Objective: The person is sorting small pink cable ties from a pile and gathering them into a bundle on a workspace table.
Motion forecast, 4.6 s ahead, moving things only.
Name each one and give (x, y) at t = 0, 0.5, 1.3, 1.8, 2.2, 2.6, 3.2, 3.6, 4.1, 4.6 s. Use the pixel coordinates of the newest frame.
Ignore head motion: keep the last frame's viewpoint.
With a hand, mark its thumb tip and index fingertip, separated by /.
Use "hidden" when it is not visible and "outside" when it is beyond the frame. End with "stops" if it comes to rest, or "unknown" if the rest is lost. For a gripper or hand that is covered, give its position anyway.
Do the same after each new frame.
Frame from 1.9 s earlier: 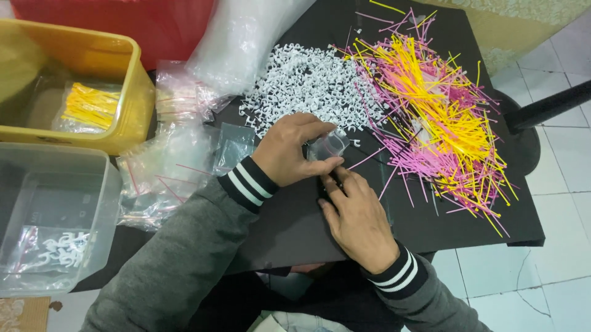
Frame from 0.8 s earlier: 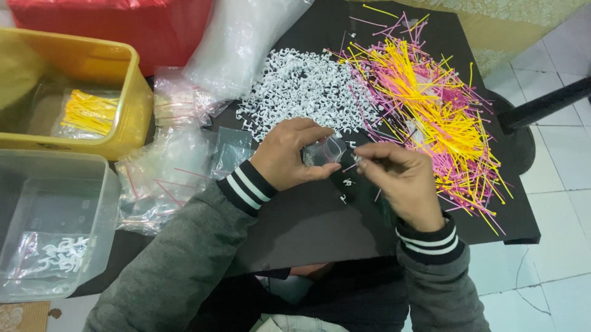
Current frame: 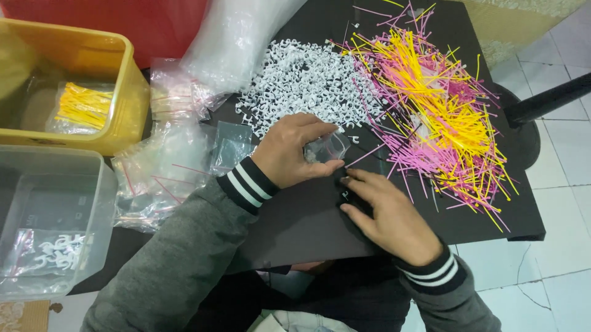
small clear zip bag of white clips: (326, 148) (326, 149) (328, 151) (327, 148) (328, 164) (316, 167) (252, 167) (72, 187) (40, 213) (40, 213)
pinch of small white clips: (345, 193) (351, 177) (360, 146) hidden hidden hidden hidden hidden hidden hidden
left hand: (342, 162)/(336, 129) (341, 164)/(337, 132) (345, 169)/(339, 135) (343, 160)/(332, 135) (327, 143)/(316, 138) (309, 155)/(305, 158) (202, 184)/(200, 181) outside (138, 236)/(114, 203) (337, 192)/(322, 158)
right hand: (345, 204)/(341, 182) (348, 189)/(342, 186) (361, 150)/(362, 136) (343, 172)/(355, 113) (351, 157)/(358, 127) (341, 175)/(335, 169) (247, 182)/(242, 171) (12, 204)/outside (228, 199)/(228, 183) (363, 189)/(364, 176)

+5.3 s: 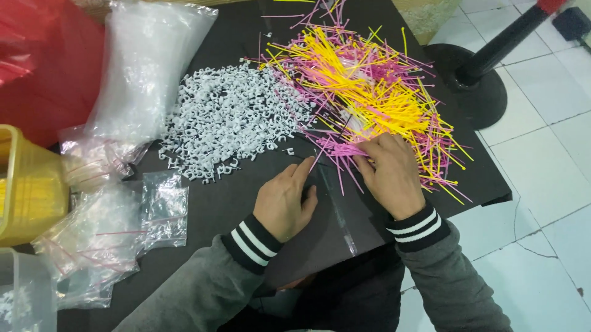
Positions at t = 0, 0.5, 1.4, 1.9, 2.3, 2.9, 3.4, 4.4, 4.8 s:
bundle of pink cable ties: (344, 149) (363, 142) (352, 120) (345, 119) (345, 120) (322, 130) (318, 131) (320, 133) (311, 126)
left hand: (312, 190)/(312, 158) (311, 183)/(313, 170) (352, 128)/(359, 123) (345, 118)/(355, 123) (346, 121)/(353, 119) (313, 99)/(328, 110) (309, 101)/(323, 110) (315, 103)/(327, 113) (302, 98)/(316, 106)
right hand: (356, 157)/(359, 148) (375, 134)/(374, 133) (357, 123)/(354, 126) (353, 126)/(347, 127) (355, 130)/(347, 121) (329, 145)/(333, 129) (345, 143)/(331, 135) (339, 141)/(326, 150) (333, 147)/(330, 154)

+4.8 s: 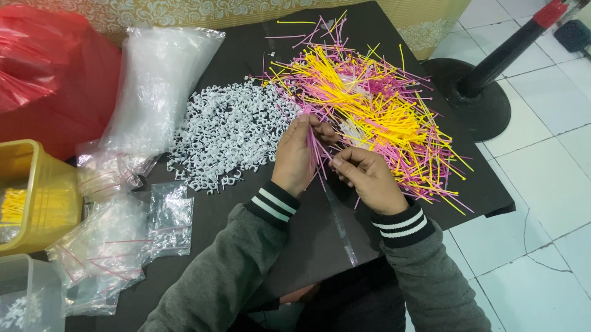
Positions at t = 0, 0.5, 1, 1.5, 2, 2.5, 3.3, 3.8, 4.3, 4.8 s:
bundle of pink cable ties: (313, 140) (299, 124) (313, 130) (330, 150) (296, 134) (288, 133) (298, 126) (286, 124) (308, 143) (301, 144)
left hand: (303, 114)/(317, 122) (292, 113)/(305, 115) (311, 124)/(324, 124) (336, 141)/(351, 149) (311, 132)/(313, 129) (302, 133)/(306, 130) (299, 124)/(314, 139) (291, 120)/(302, 126) (311, 130)/(327, 130) (296, 131)/(309, 130)
right hand: (334, 160)/(331, 167) (361, 139)/(366, 127) (324, 170)/(323, 165) (366, 122)/(348, 107) (314, 176)/(325, 169) (319, 170)/(325, 167) (331, 181)/(327, 178) (319, 180)/(319, 178) (313, 139)/(313, 139) (356, 177)/(345, 158)

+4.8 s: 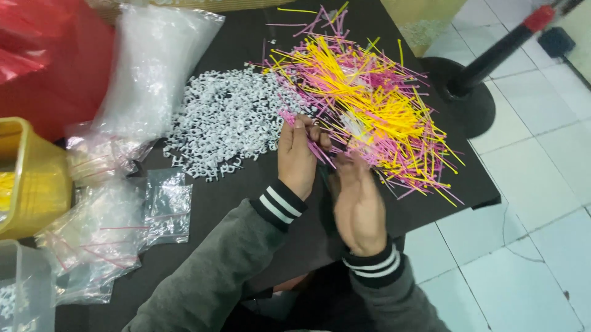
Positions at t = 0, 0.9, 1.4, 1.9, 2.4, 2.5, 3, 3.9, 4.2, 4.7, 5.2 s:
bundle of pink cable ties: (303, 135) (287, 130) (289, 123) (304, 130) (302, 131) (310, 136) (303, 126) (304, 129) (310, 126) (331, 136) (331, 136)
left hand: (298, 121)/(312, 121) (288, 121)/(303, 124) (295, 121)/(310, 125) (314, 127)/(328, 123) (299, 121)/(313, 116) (314, 126)/(328, 123) (304, 120)/(318, 123) (307, 128)/(321, 130) (316, 131)/(331, 134) (338, 145)/(343, 143) (339, 144)/(344, 150)
right hand: (359, 168)/(348, 149) (337, 150)/(335, 147) (341, 134)/(339, 131) (318, 134)/(316, 132) (364, 152)/(371, 131) (362, 148)/(358, 128) (375, 168)/(372, 151) (363, 164)/(357, 158) (359, 151)/(355, 142) (340, 132)/(346, 123) (344, 133)/(349, 120)

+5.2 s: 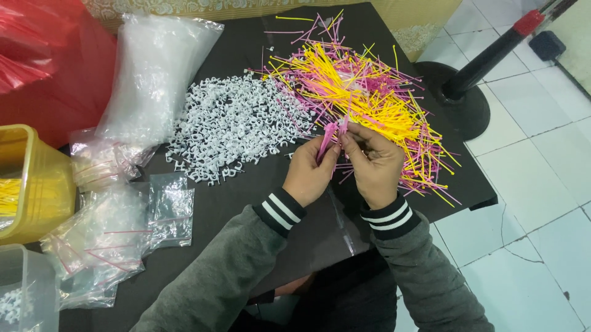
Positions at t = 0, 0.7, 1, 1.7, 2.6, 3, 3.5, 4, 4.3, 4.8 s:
bundle of pink cable ties: (328, 139) (337, 146) (341, 145) (322, 133) (313, 130) (320, 134) (306, 124) (286, 129) (288, 135) (287, 136)
left hand: (335, 147)/(341, 153) (341, 156)/(348, 165) (345, 155)/(351, 163) (325, 139)/(335, 148) (318, 136)/(328, 143) (332, 138)/(337, 140) (313, 128)/(327, 137) (296, 128)/(305, 133) (295, 130)/(312, 142) (296, 132)/(313, 143)
right hand: (340, 136)/(344, 123) (371, 160)/(363, 156) (358, 150)/(354, 136) (355, 168)/(348, 148) (359, 140)/(356, 138) (339, 143)/(342, 134) (366, 148)/(356, 136) (362, 151)/(362, 139) (354, 152)/(353, 146) (335, 143)/(333, 135)

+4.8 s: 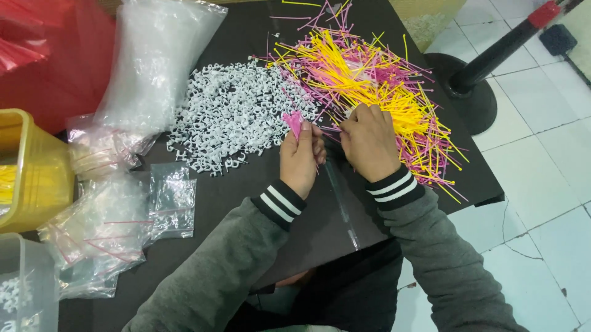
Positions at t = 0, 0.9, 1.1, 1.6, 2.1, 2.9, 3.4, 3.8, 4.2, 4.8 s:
bundle of pink cable ties: (295, 126) (310, 132) (308, 133) (301, 126) (284, 118) (283, 120) (286, 119) (295, 121) (297, 120) (283, 120)
left hand: (305, 122)/(322, 134) (333, 127)/(338, 130) (334, 126)/(335, 130) (311, 122)/(324, 131) (295, 111)/(310, 121) (295, 118)/(311, 125) (297, 118)/(313, 127) (309, 119)/(321, 128) (313, 121)/(325, 128) (295, 112)/(313, 127)
right hand: (343, 134)/(342, 126) (337, 126)/(337, 126) (334, 131)/(334, 132) (350, 125)/(352, 119) (330, 148)/(325, 141) (347, 137)/(349, 131) (351, 131)/(351, 129) (355, 126)/(355, 125) (340, 128)/(340, 128) (351, 125)/(350, 124)

